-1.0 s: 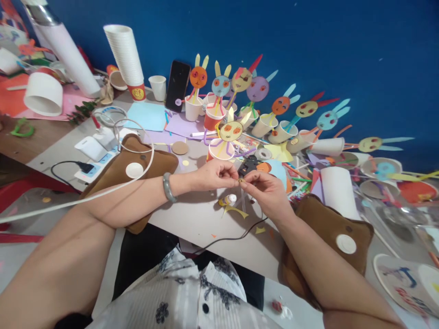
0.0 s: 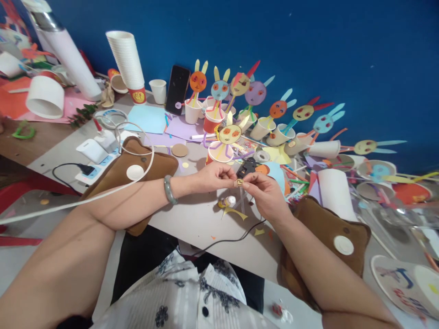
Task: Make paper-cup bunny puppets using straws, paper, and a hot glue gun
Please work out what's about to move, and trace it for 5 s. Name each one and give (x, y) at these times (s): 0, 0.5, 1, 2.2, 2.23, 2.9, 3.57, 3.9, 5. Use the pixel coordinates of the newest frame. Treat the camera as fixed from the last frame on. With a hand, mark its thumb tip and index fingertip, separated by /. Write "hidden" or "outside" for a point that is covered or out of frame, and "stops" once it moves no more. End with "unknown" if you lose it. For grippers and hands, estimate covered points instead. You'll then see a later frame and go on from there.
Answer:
small yellow paper circle: (239, 182) (238, 180) (263, 172) (251, 155) stops
left hand: (241, 184)/(233, 184) (241, 184)/(234, 182) (236, 173)/(237, 166) (241, 159)/(250, 157) (241, 159)/(250, 158) (244, 156)/(247, 158) (247, 155)/(246, 158) (246, 154)/(246, 158) (241, 154)/(246, 155)
right hand: (239, 183)/(243, 184) (240, 181)/(243, 183) (262, 171)/(268, 175) (250, 155)/(257, 158) (250, 155)/(257, 158) (253, 155)/(257, 157) (251, 155)/(256, 157) (249, 157)/(259, 152) (246, 158)/(251, 152)

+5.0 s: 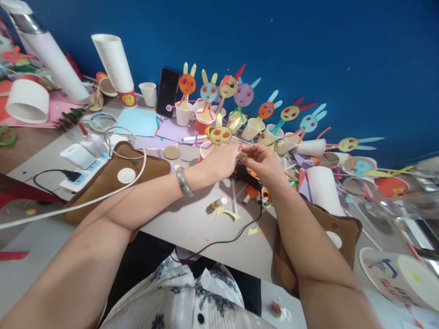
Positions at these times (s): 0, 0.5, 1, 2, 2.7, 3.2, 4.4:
small yellow paper circle: (241, 155) (240, 154) (240, 154) hidden hidden hidden (218, 176)
left hand: (232, 154)/(237, 155) (232, 154)/(236, 155) (232, 155)/(237, 156) (179, 163)/(182, 163) (173, 165)/(179, 165) (175, 164)/(180, 165) (222, 176)/(218, 171)
right hand: (236, 159)/(242, 152) (238, 155)/(241, 158) (237, 156)/(240, 158) (277, 139)/(284, 134) (272, 150)/(272, 151) (235, 184)/(233, 182) (221, 177)/(223, 180)

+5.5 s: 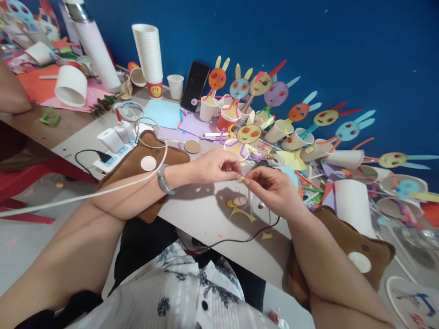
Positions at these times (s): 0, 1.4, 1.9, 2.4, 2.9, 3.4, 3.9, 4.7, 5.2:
small yellow paper circle: (241, 179) hidden (225, 185) stops
yellow glue stick: (237, 202) (237, 197) (245, 184) (245, 178) (242, 177) (238, 176) (232, 178) (245, 170) (230, 179)
left hand: (241, 178)/(237, 177) (222, 183)/(220, 187) (221, 183)/(219, 185) (220, 178)/(215, 183) (214, 190)/(211, 193) (210, 189)/(212, 192) (209, 189)/(210, 192) stops
right hand: (241, 179)/(246, 185) (236, 203)/(237, 200) (243, 188)/(245, 187) (243, 183)/(240, 177) (238, 182)/(238, 179) (234, 180)/(239, 181) (228, 182)/(232, 184) (238, 174)/(244, 175) (226, 184)/(232, 187)

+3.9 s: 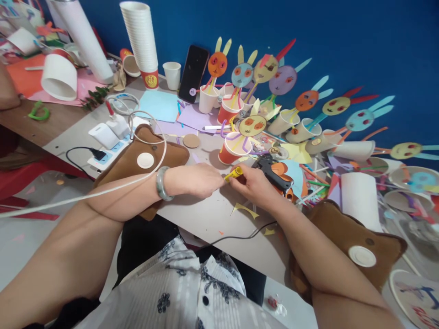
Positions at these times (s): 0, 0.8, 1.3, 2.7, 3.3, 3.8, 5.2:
yellow glue stick: (234, 174) (247, 165) (232, 175) (232, 174) (237, 174) (245, 170) (237, 175)
right hand: (229, 178)/(234, 179) (240, 169)/(247, 170) (228, 179)/(233, 183) (227, 179)/(232, 182) (233, 178)/(236, 179) (238, 175)/(241, 174) (233, 179)/(233, 178)

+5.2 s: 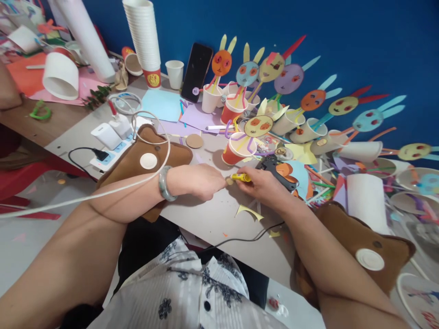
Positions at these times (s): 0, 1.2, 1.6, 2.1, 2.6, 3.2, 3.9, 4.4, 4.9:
yellow glue stick: (241, 176) (248, 174) (244, 177) (244, 179) (245, 179) (243, 174) (250, 188) (249, 189) (247, 201)
right hand: (237, 181)/(237, 179) (242, 179)/(241, 174) (241, 180)/(241, 178) (240, 183)/(240, 181) (241, 184)/(242, 181) (241, 179)/(243, 179) (247, 194)/(247, 191) (244, 189)/(246, 189) (246, 203)/(231, 196)

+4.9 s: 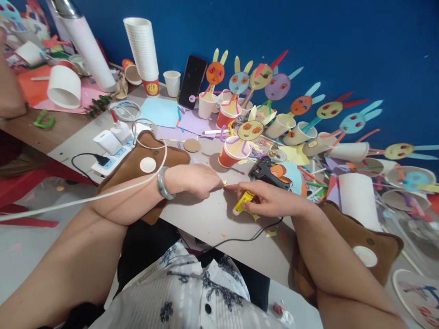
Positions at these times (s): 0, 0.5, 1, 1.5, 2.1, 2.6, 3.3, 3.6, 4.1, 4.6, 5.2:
small yellow paper circle: (224, 182) (225, 183) (225, 185) (225, 185) hidden hidden hidden hidden (246, 176) (245, 178) (247, 182)
yellow glue stick: (244, 201) (251, 190) (262, 192) (252, 182) stops
left hand: (206, 191)/(211, 192) (207, 191)/(212, 193) (212, 187)/(219, 190) (216, 183)/(220, 186) (224, 182)/(224, 182) (227, 178)/(227, 180) (248, 175)/(242, 176) (249, 176)/(241, 175) (254, 177)/(242, 176) (251, 177)/(241, 176) (245, 183)/(242, 179)
right hand: (243, 204)/(228, 197) (247, 193)/(247, 190) (267, 201)/(257, 185) (250, 186)/(249, 181) (252, 186)/(248, 181) (253, 188)/(254, 184) (242, 179)/(249, 181) (240, 180)/(248, 182) (244, 178)/(244, 179) (244, 179)/(247, 184) (249, 181)/(255, 186)

